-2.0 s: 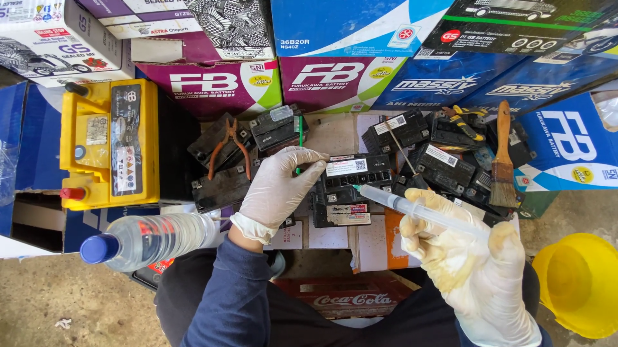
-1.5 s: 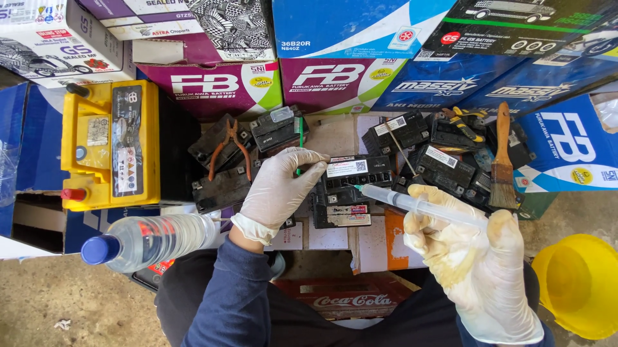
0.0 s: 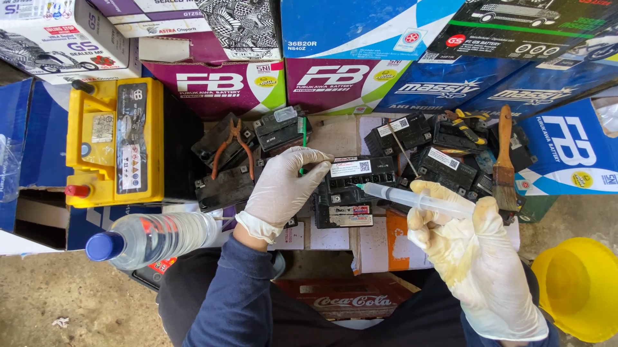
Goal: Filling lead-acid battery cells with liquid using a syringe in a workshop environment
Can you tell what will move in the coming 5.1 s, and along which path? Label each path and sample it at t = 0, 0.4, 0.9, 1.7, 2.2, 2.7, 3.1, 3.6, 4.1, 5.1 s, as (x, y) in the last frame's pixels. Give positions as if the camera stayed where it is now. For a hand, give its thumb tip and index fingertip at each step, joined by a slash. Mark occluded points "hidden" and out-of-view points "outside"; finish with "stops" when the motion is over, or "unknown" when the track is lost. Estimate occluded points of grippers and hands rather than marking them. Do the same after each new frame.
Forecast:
clear plastic syringe with green needle hub: (406, 198) (406, 197) (403, 198) (403, 200) (400, 199) (398, 199) (395, 199) (391, 199) (402, 206) (607, 317)
left hand: (328, 167)/(329, 163) (328, 166)/(329, 162) (327, 167)/(330, 163) (326, 167)/(330, 162) (327, 166)/(329, 163) (327, 167)/(329, 164) (326, 167)/(328, 164) (327, 168)/(329, 163) (325, 169)/(331, 162) (579, 331)/(613, 325)
right hand: (492, 201)/(415, 188) (489, 198)/(416, 187) (479, 199)/(417, 190) (468, 203)/(416, 192) (458, 206)/(415, 193) (442, 204)/(411, 192) (435, 203)/(409, 193) (427, 202)/(406, 194) (418, 228)/(406, 204) (574, 322)/(595, 313)

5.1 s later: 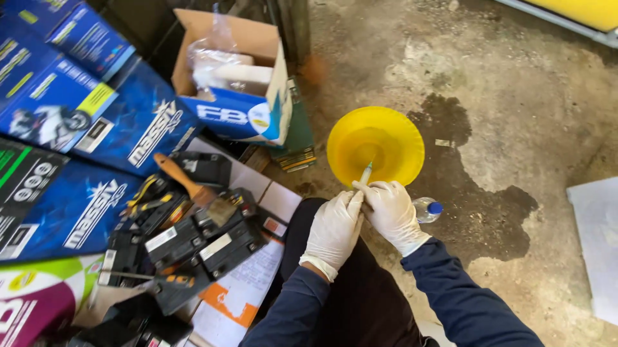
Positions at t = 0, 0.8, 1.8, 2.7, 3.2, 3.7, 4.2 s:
clear plastic syringe with green needle hub: (363, 183) (363, 170) (362, 164) (361, 159) stops
left hand: (361, 213)/(361, 192) (357, 186)/(362, 187) (361, 189)/(362, 184) (358, 189)/(357, 187) stops
right hand: (362, 204)/(359, 187) (365, 187)/(363, 182) (363, 177)/(358, 174) (360, 172)/(354, 163) stops

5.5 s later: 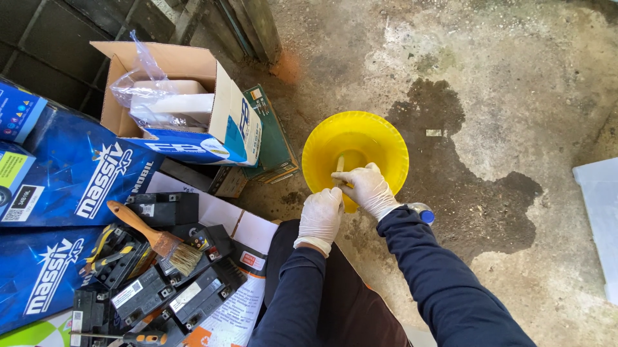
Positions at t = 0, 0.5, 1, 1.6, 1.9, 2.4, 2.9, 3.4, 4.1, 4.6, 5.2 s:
clear plastic syringe with green needle hub: (340, 172) (340, 172) (339, 171) (341, 170) (338, 188) outside outside outside outside outside outside
left hand: (339, 203)/(336, 204) (338, 203)/(336, 204) (338, 204)/(336, 204) (343, 206)/(338, 205) (328, 220)/(316, 207) outside/(202, 327) outside outside outside outside outside
right hand: (342, 187)/(334, 178) (343, 187)/(333, 178) (342, 186)/(334, 177) (342, 181)/(338, 179) (344, 203)/(332, 190) outside outside outside outside outside outside

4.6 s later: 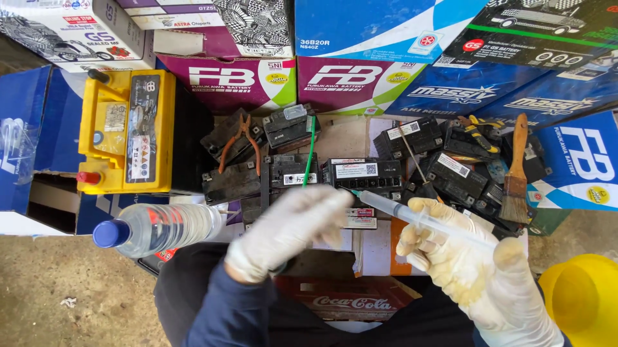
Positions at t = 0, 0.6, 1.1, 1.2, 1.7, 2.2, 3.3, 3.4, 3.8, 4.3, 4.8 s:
clear plastic syringe with green needle hub: (406, 214) (402, 199) (395, 199) (394, 199) (394, 198) (393, 197) (392, 198) (390, 198) (388, 197) (384, 197) (380, 197)
left hand: (347, 198)/(346, 218) (326, 162)/(329, 150) (333, 167)/(337, 163) stops
right hand: (520, 241)/(408, 207) (510, 204)/(414, 187) (480, 204)/(402, 188) (479, 202)/(403, 187) (471, 198)/(403, 188) (465, 194)/(405, 187) (446, 200)/(403, 187) (443, 201)/(404, 188) (438, 201)/(401, 189) (427, 200)/(396, 192) (419, 203)/(393, 196)

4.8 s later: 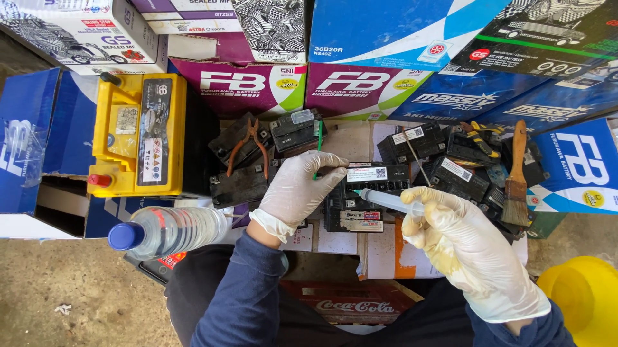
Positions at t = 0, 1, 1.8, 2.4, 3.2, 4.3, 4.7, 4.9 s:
clear plastic syringe with green needle hub: (391, 200) (387, 206) (469, 180) (450, 185) stops
left hand: (344, 172)/(346, 168) (344, 172)/(346, 168) (322, 165)/(326, 159) (212, 135)/(274, 121) (245, 135)/(246, 111) (281, 149)/(272, 121) (343, 186)/(344, 157) (344, 184)/(345, 160)
right hand: (433, 206)/(406, 199) (418, 212)/(397, 211) (470, 205)/(468, 192) (471, 215)/(476, 190) (296, 183)/(293, 188) (333, 186)/(324, 165) (353, 193)/(353, 175) (355, 189)/(352, 175)

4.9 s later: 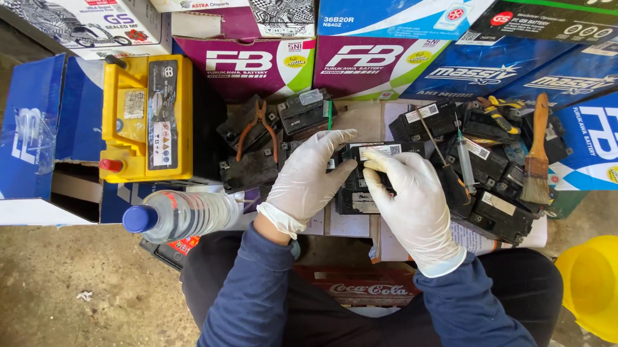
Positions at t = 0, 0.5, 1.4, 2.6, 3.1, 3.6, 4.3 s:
left hand: (356, 164)/(357, 138) (295, 161)/(300, 143) (289, 171)/(288, 156) (353, 163)/(356, 152) (357, 167)/(358, 161) (356, 169)/(356, 162) (333, 156)/(338, 149)
right hand: (367, 167)/(365, 152) (367, 163)/(365, 149) (368, 172)/(366, 164) (377, 166)/(372, 163) (371, 170)/(368, 151) (366, 172)/(365, 163) (372, 169)/(370, 165)

